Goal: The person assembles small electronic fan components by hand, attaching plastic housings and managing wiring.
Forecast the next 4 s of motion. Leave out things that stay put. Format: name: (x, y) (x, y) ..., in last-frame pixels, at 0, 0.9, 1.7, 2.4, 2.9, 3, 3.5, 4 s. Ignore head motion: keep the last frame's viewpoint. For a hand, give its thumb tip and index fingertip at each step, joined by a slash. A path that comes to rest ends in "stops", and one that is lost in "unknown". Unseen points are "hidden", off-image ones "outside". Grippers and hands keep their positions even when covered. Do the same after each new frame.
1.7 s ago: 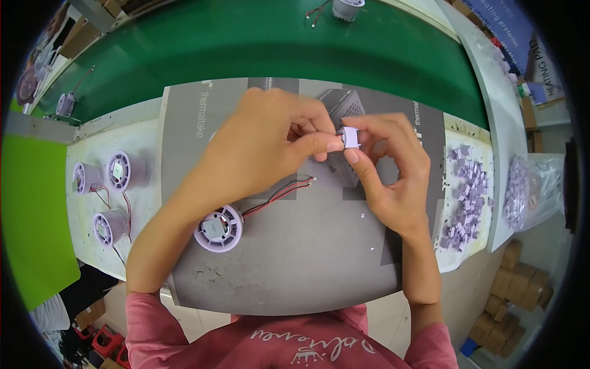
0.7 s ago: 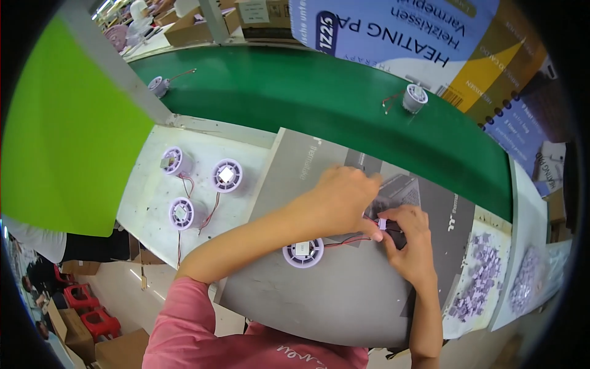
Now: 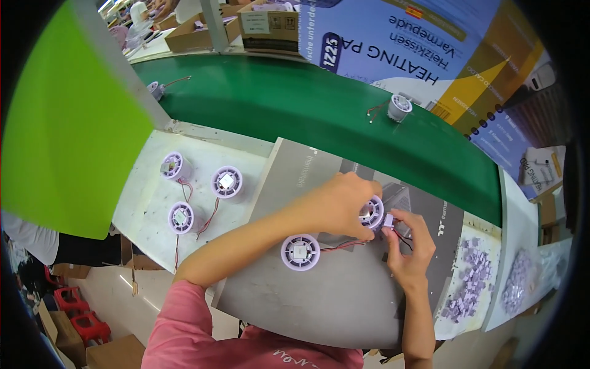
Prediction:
purple fan housing with wires: (370, 212) (387, 217) (399, 216) (402, 218) (402, 219) (404, 218) (378, 184) (238, 94)
small purple plastic connector: (389, 220) (415, 218) (433, 226) (439, 229) (435, 231) (435, 232) (403, 184) (251, 96)
left hand: (365, 239)/(372, 202) (381, 244)/(381, 206) (388, 243)/(409, 193) (385, 243)/(422, 205) (383, 237)/(424, 215) (385, 235)/(422, 216) (374, 210)/(392, 167) (241, 107)/(250, 89)
right hand: (386, 228)/(394, 214) (402, 232)/(416, 216) (408, 234)/(432, 212) (425, 238)/(437, 235) (420, 241)/(431, 236) (415, 242)/(427, 240) (411, 250)/(407, 251) (428, 293)/(426, 295)

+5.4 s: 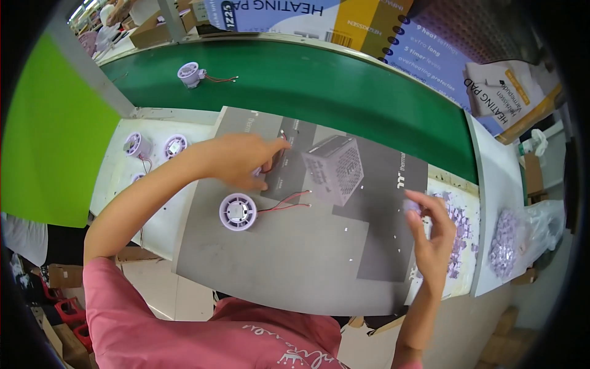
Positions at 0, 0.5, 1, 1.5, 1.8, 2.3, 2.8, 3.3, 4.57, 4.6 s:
purple fan housing with wires: (190, 75) (190, 75) (190, 75) (190, 75) (190, 75) (190, 75) (190, 75) (190, 75) (297, 169) (297, 169)
purple fan housing with wires: (257, 169) (253, 156) (248, 143) (253, 138) (257, 135) (254, 137) (262, 138) hidden (327, 144) (327, 145)
small purple plastic connector: (411, 207) (361, 168) (351, 171) (349, 163) (344, 164) (338, 171) (335, 171) (321, 179) (334, 182) (332, 182)
left hand: (251, 174)/(289, 147) (270, 179)/(293, 158) (290, 165)/(300, 163) (317, 168)/(321, 178) (325, 172)/(314, 189) (324, 179)/(314, 193) (331, 175)/(323, 171) (290, 184)/(305, 156) (301, 186)/(307, 152) (302, 187)/(307, 152)
right hand: (407, 215)/(412, 194) (369, 178)/(360, 151) (366, 163)/(339, 155) (345, 172)/(344, 151) (342, 172)/(342, 148) (341, 179)/(335, 156) (334, 180)/(336, 160) (326, 190)/(326, 173) (341, 192)/(341, 178) (341, 191)/(341, 179)

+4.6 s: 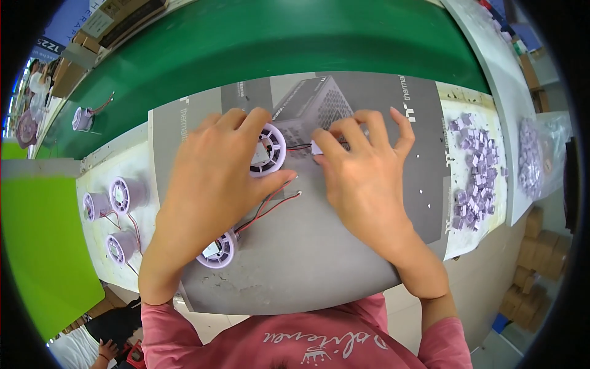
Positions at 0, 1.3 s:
purple fan housing with wires: (264, 149) (276, 149)
purple fan housing with wires: (264, 149) (280, 148)
left hand: (279, 173)/(265, 124) (297, 188)/(286, 134)
right hand: (334, 154)/(328, 141) (334, 152)/(329, 123)

